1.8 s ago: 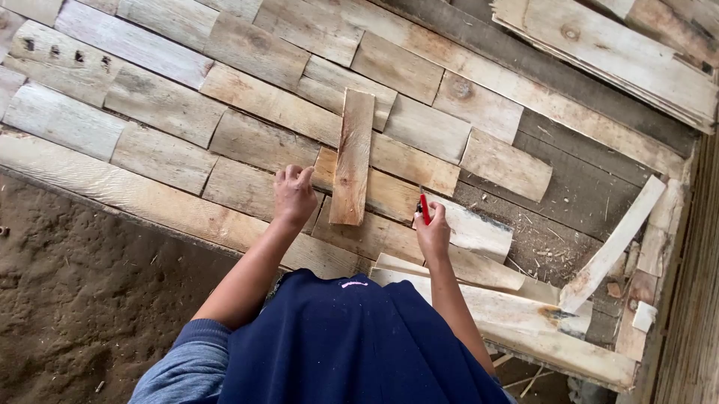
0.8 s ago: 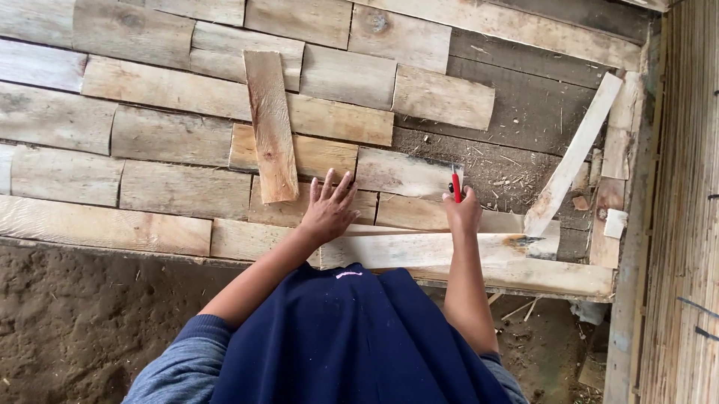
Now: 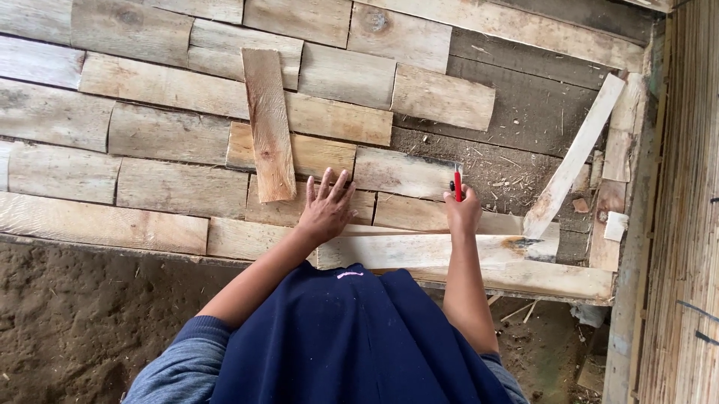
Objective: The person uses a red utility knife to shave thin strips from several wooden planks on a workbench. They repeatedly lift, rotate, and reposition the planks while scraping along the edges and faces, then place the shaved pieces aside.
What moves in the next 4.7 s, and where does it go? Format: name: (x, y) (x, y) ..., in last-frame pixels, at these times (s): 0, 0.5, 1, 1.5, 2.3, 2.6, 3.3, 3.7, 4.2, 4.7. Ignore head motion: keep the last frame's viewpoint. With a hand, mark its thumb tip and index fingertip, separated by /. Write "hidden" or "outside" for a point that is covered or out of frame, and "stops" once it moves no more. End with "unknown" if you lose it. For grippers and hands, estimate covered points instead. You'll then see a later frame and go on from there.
red utility knife: (457, 185) (368, 189) (311, 178) (304, 176) (408, 208) (447, 233) (481, 247) (542, 205) (532, 164) (528, 156)
short plank with reddish knot: (270, 126) (270, 126) (262, 123) (253, 121) (304, 189) (345, 217) (427, 254) (462, 191) (460, 144) (461, 139)
left hand: (356, 215)/(355, 187) (294, 192)/(295, 181) (274, 201)/(278, 190) (271, 201)/(275, 189) (333, 201)/(330, 189) (326, 204)/(315, 187) (431, 260)/(433, 239) (437, 194)/(419, 174) (406, 173)/(390, 148) (385, 159)/(388, 129)
right hand: (443, 196)/(460, 189) (360, 190)/(363, 188) (297, 192)/(306, 188) (283, 186)/(292, 180) (385, 206)/(395, 203) (426, 225)/(429, 227) (464, 235)/(462, 236) (522, 207)/(529, 206) (516, 161)/(520, 158) (512, 156)/(515, 153)

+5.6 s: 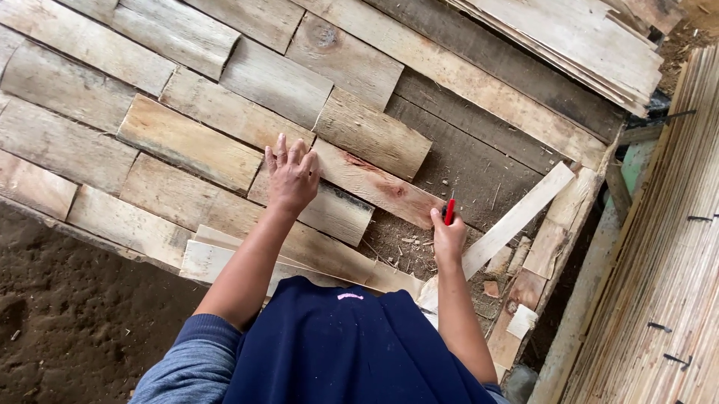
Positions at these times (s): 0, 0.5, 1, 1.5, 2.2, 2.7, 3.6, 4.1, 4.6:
red utility knife: (449, 211) (446, 208) (437, 170) (432, 162) (433, 161) (403, 219) (388, 247) (387, 250) (387, 257)
left hand: (320, 172)/(315, 154) (321, 172)/(314, 154) (331, 156)/(321, 124) (333, 151)/(325, 124) (331, 148)/(325, 125) (315, 205)/(308, 181) (321, 235)/(300, 207) stops
right hand: (429, 214)/(437, 219) (428, 211)/(438, 214) (424, 173)/(433, 175) (415, 169)/(422, 172) (417, 166)/(423, 168) (387, 226)/(397, 217) (381, 261)/(387, 255) (379, 265)/(385, 257) (379, 271)/(384, 262)

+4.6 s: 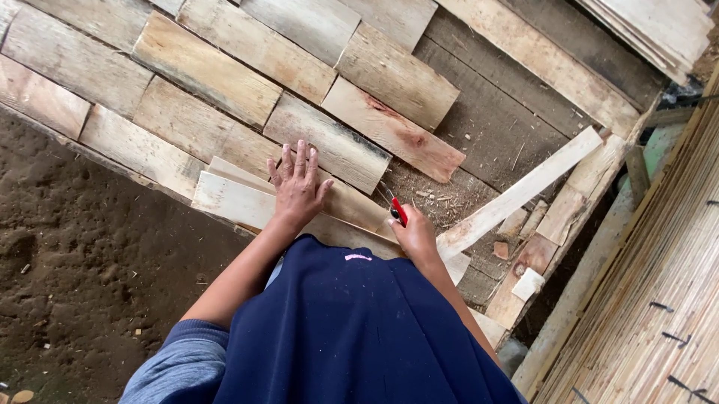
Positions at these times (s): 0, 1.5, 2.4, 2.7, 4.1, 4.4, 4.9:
red utility knife: (398, 211) (400, 243) (386, 250) (416, 255) (427, 274) (515, 291) (514, 279)
long pale plank with dark-stained end: (294, 221) (300, 156) (250, 222) (260, 177) (448, 147) (546, 228) (538, 222)
long pale wide plank: (315, 210) (315, 210) (297, 216) (355, 146) (468, 157) (574, 239) (565, 239)
left hand: (334, 182)/(316, 151) (341, 228)/(340, 213) (303, 264)/(306, 251) (330, 246)/(333, 234) (408, 253)/(415, 235) (427, 256)/(430, 248) (426, 261)/(434, 256)
right hand: (388, 224)/(395, 216) (383, 250)/(385, 244) (382, 261)/(387, 252) (394, 257)/(406, 237) (413, 275)/(458, 255) (503, 289)/(540, 291) (505, 277)/(522, 274)

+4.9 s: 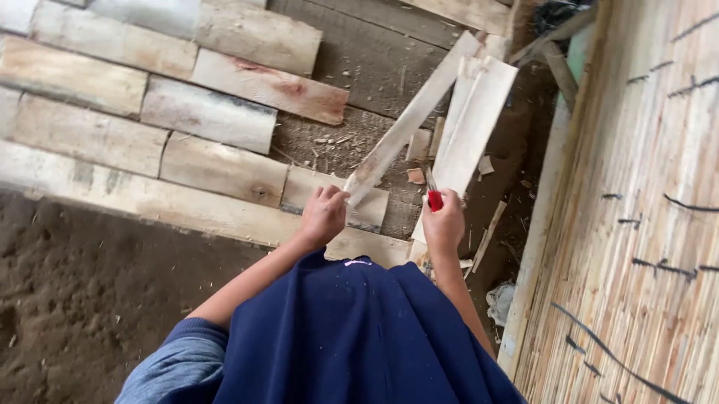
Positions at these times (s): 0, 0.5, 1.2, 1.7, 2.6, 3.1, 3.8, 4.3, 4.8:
red utility knife: (434, 199) (314, 198) (302, 167) (300, 167) (309, 201) (332, 200) (394, 208) (397, 204) (398, 181)
left hand: (341, 204)/(348, 196) (268, 200)/(257, 173) (268, 200)/(246, 169) (269, 201)/(245, 169) (278, 200)/(272, 171) (285, 204)/(270, 169) (287, 207)/(287, 179) (287, 206)/(287, 181) (285, 207)/(282, 178)
right hand: (426, 199)/(440, 191) (313, 210)/(317, 183) (292, 180)/(299, 176) (289, 182)/(297, 179) (303, 212)/(317, 182) (330, 208)/(330, 194) (386, 212)/(396, 202) (388, 208)/(396, 199) (385, 169)/(398, 164)

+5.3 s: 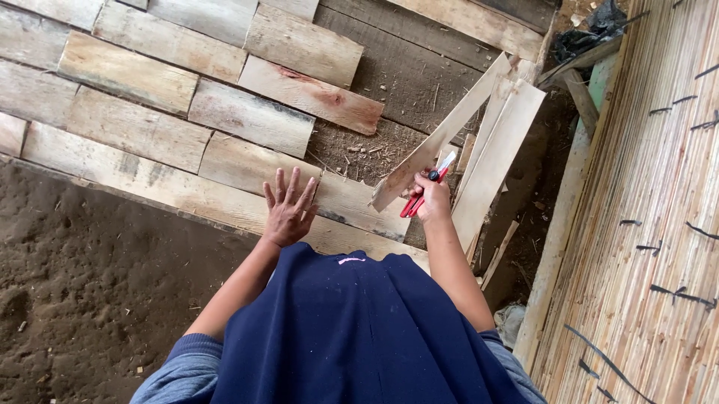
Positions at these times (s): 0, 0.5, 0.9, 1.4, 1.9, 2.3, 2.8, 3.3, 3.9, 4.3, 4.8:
red utility knife: (428, 187) (440, 207) (491, 238) (490, 241) (488, 243) (469, 218) (405, 198) (413, 190) (412, 177) (407, 179) (423, 201)
long pale plank with dark-stained end: (482, 155) (482, 155) (482, 155) (469, 169) (479, 169) (464, 138) (388, 103) (413, 105) (406, 93) (403, 92) (438, 110)
long pale wide plank: (495, 168) (495, 168) (495, 168) (480, 175) (486, 173) (478, 135) (403, 99) (429, 101) (423, 90) (419, 90) (454, 110)
narrow white wood strip: (440, 132) (457, 131) (494, 188) (487, 192) (488, 191) (470, 149) (395, 116) (418, 115) (412, 102) (408, 103) (439, 126)
tan wood offcut: hidden hidden hidden hidden hidden (498, 142) (498, 142) (497, 135) (462, 117) (457, 126) (471, 135)
left hand: (318, 207)/(317, 179) (383, 205)/(391, 196) (426, 234)/(432, 224) (452, 227)/(444, 207) (463, 223)/(452, 209) (456, 204)/(449, 184) (409, 164)/(399, 157) (425, 160)/(412, 148) (420, 151)/(407, 139) (415, 151)/(402, 140) (439, 175)/(426, 163)
right hand: (413, 175)/(423, 169) (426, 195)/(436, 186) (474, 240)/(479, 234) (478, 244)/(480, 242) (477, 243)/(479, 239) (461, 223)/(479, 206) (416, 184)/(416, 173) (466, 153)/(485, 143) (419, 147)/(449, 126) (454, 167)/(461, 153) (462, 227)/(479, 205)

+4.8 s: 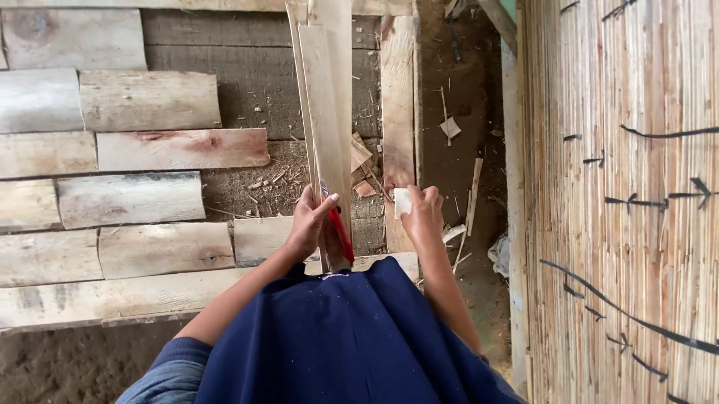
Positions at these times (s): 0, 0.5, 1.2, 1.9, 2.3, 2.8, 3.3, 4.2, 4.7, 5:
red utility knife: (338, 227) (319, 222) (312, 216) (312, 216) (314, 224) (317, 243) (307, 263) (374, 277) (430, 290) (423, 285)
long pale plank with dark-stained end: (319, 123) (277, 135) (265, 128) (261, 129) (260, 133) (272, 147) (286, 161) (377, 168) (451, 189) (420, 181)
long pale wide plank: (335, 118) (293, 127) (280, 121) (275, 121) (276, 124) (289, 142) (303, 159) (397, 170) (468, 193) (438, 181)
narrow white wood strip: (324, 144) (286, 147) (273, 139) (270, 142) (270, 148) (280, 164) (290, 179) (380, 190) (451, 209) (426, 203)
small white square wood scrap: (402, 202) (369, 177) (344, 153) hidden hidden hidden hidden hidden hidden hidden
tan wood offcut: (358, 154) (358, 154) (331, 136) (316, 146) (342, 200) (343, 208) (315, 248) (441, 291) (532, 350) (532, 350)
left hand: (342, 196)/(329, 183) (311, 185)/(301, 182) (303, 182)/(291, 178) (299, 184)/(287, 175) (302, 189)/(290, 182) (308, 207)/(296, 198) (304, 233)/(294, 219) (377, 246)/(366, 238) (440, 261)/(425, 255) (431, 254)/(417, 242)
right hand: (402, 219)/(409, 191) (365, 180)/(371, 170) (324, 168)/(345, 151) (335, 169)/(341, 156) (350, 218)/(363, 202) (356, 212)/(364, 201) (333, 234)/(340, 229) (423, 250)/(430, 237) (482, 269)/(522, 246) (461, 253)/(458, 245)

